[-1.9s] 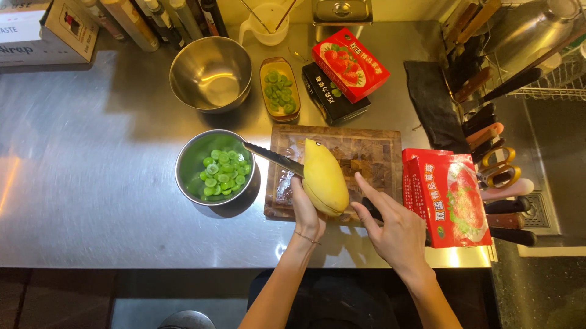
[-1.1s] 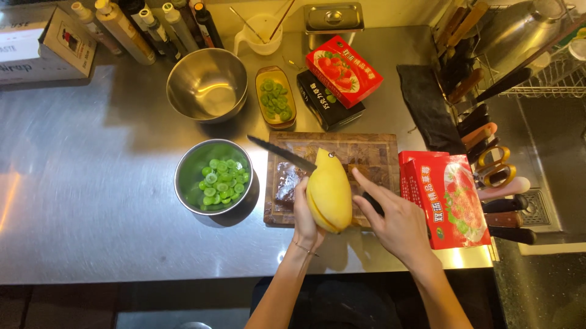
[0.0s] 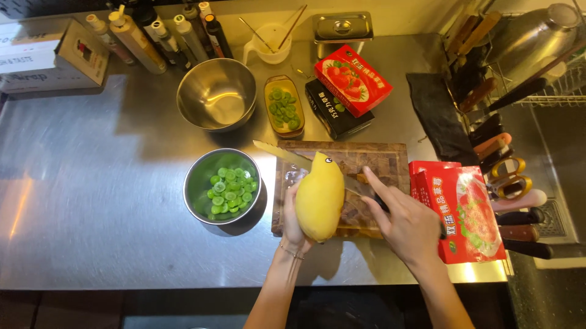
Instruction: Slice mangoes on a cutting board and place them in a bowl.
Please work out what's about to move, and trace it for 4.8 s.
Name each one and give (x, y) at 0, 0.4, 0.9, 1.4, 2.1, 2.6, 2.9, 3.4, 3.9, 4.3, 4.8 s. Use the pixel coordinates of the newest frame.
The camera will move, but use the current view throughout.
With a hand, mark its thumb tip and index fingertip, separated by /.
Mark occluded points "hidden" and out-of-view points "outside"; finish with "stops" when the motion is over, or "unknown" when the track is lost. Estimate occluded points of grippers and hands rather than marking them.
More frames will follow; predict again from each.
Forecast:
long serrated knife with black handle: (346, 185) (364, 186) (410, 149) (433, 171) (322, 185) (321, 222) (323, 224) (315, 211) (338, 205) (350, 207) (351, 202)
peeled yellow mango: (320, 197) (337, 195) (371, 228) (361, 168) (308, 192) (305, 183) (308, 185) (319, 187) (322, 187) (319, 185) (318, 183)
left hand: (293, 181)/(322, 176) (317, 184)/(351, 187) (363, 207)/(374, 204) (374, 173)/(357, 159) (286, 170)/(312, 167) (279, 168)/(305, 167) (281, 169)/(302, 162) (287, 169)/(310, 152) (295, 168)/(320, 153) (293, 167)/(314, 151) (296, 162)/(320, 146)
right hand: (366, 201)/(369, 169) (372, 197)/(379, 167) (408, 169)/(428, 147) (434, 195)/(410, 194) (352, 218)/(349, 193) (346, 242)/(347, 205) (347, 243)/(348, 205) (347, 234)/(351, 193) (359, 226)/(362, 185) (370, 225)/(378, 186) (369, 221)/(377, 181)

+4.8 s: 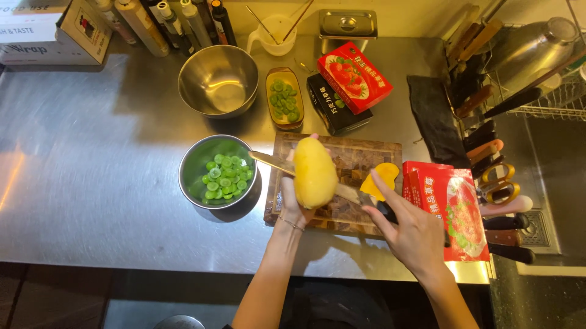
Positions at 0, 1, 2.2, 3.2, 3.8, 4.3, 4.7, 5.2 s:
long serrated knife with black handle: (346, 192) (366, 188) (470, 117) outside outside outside outside outside
peeled yellow mango: (314, 173) (335, 193) (362, 209) (407, 258) outside hidden hidden hidden
left hand: (295, 150)/(319, 137) (318, 158)/(351, 144) (357, 222)/(374, 197) (405, 242)/(423, 261) outside outside outside outside
right hand: (362, 212)/(373, 173) (386, 210)/(393, 173) (449, 161)/(491, 137) outside outside outside outside outside

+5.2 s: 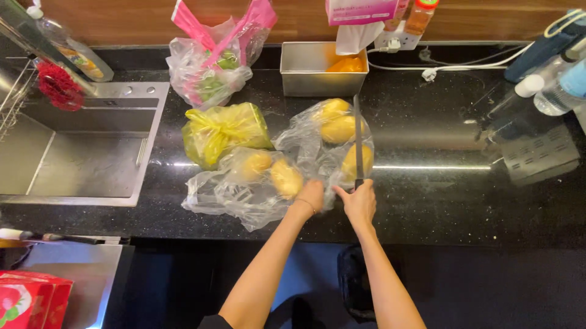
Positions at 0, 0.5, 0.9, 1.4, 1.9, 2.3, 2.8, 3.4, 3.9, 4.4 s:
long serrated knife with black handle: (358, 155) (370, 144) (445, 119) (433, 141) (330, 200) outside outside outside outside outside
peeled yellow mango: (341, 130) (341, 130) (355, 132) (335, 129) (296, 267) outside outside outside outside outside
clear plastic bag of peeled mangoes: (327, 146) (330, 147) (354, 146) (336, 153) (336, 153) (336, 153) hidden hidden hidden hidden
left hand: (321, 190)/(322, 186) (340, 173)/(338, 161) (353, 144)/(361, 121) (331, 122)/(339, 128) (298, 323)/(241, 269) outside outside outside outside outside
right hand: (343, 183)/(364, 185) (349, 165)/(369, 172) (399, 151)/(408, 155) (396, 166)/(409, 173) (328, 236)/(307, 247) outside outside outside outside outside

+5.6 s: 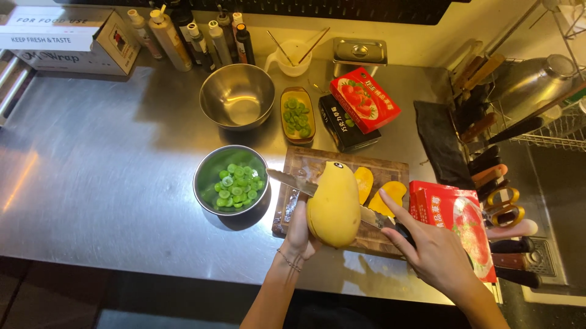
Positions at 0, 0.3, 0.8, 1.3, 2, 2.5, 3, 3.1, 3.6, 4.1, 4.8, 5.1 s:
long serrated knife with black handle: (364, 215) (360, 208) (363, 203) (364, 191) (341, 165) (402, 190) (388, 172) (360, 212) (320, 211) (322, 214) (323, 213) (327, 214)
peeled yellow mango: (333, 204) (330, 201) (319, 195) (319, 199) (311, 191) (338, 167) (336, 174) (321, 175) (312, 178) stops
left hand: (304, 184)/(337, 183) (307, 188)/(337, 186) (292, 181)/(319, 173) (299, 180)/(325, 176) (299, 183)/(333, 185) (347, 174)/(325, 159) (324, 171)/(324, 157) (309, 166)/(320, 161) (291, 165)/(321, 162) (289, 165)/(311, 154) stops
right hand: (382, 231)/(384, 187) (378, 223)/(380, 179) (380, 219)/(383, 175) (377, 205)/(377, 167) (361, 173)/(372, 141) (404, 187)/(401, 182) (350, 201)/(353, 190) (340, 208)/(346, 188) (344, 232)/(347, 198) (345, 236)/(350, 198) (346, 234)/(352, 196) (346, 232)/(351, 191)

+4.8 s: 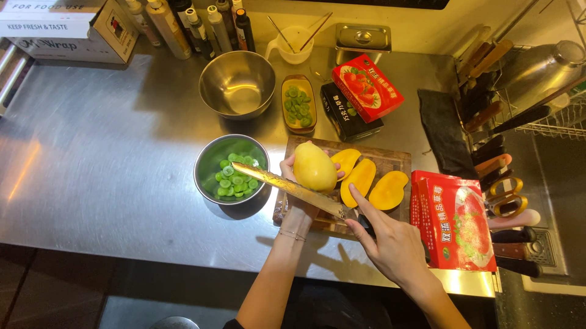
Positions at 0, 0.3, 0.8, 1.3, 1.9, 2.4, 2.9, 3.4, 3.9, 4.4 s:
long serrated knife with black handle: (324, 203) (328, 204) (346, 205) (346, 199) (351, 193) (368, 198) (361, 192) (363, 191) (370, 185) (343, 176)
peeled yellow mango: (314, 166) (317, 166) (319, 169) (338, 181) (340, 183) (340, 189) (337, 185) (325, 176) (341, 190) (337, 196)
left hand: (291, 157)/(311, 143) (293, 158)/(313, 140) (294, 152)/(321, 136) (312, 158)/(339, 144) (315, 160)/(339, 145) (320, 160)/(350, 147) (310, 154)/(339, 137) (304, 153)/(334, 133) (323, 167)/(353, 145) (305, 214)/(348, 184)
right hand: (347, 224)/(353, 186) (347, 222)/(352, 181) (364, 223)/(372, 176) (369, 220)/(374, 176) (375, 214)/(379, 172) (383, 212)/(383, 170) (379, 210)/(382, 165) (382, 211)/(389, 168) (385, 205)/(390, 161) (377, 207)/(392, 160)

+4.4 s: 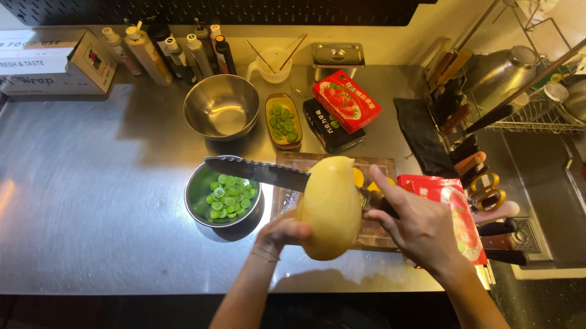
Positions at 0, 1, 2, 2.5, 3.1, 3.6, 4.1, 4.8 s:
long serrated knife with black handle: (334, 187) (427, 207) outside outside outside outside (325, 211) (299, 200)
peeled yellow mango: (330, 207) (304, 192) hidden hidden hidden hidden hidden hidden
peeled pale yellow mango: hidden hidden outside outside outside outside (291, 221) (280, 166)
cut mango cheek: hidden (313, 190) hidden hidden hidden (312, 210) stops
left hand: (301, 228)/(339, 194) (314, 210)/(292, 186) outside outside outside outside (268, 199)/(305, 198) (253, 154)/(286, 148)
right hand: (369, 214)/(378, 168) (419, 245)/(430, 245) outside outside outside outside (352, 250)/(360, 229) (322, 215)/(321, 178)

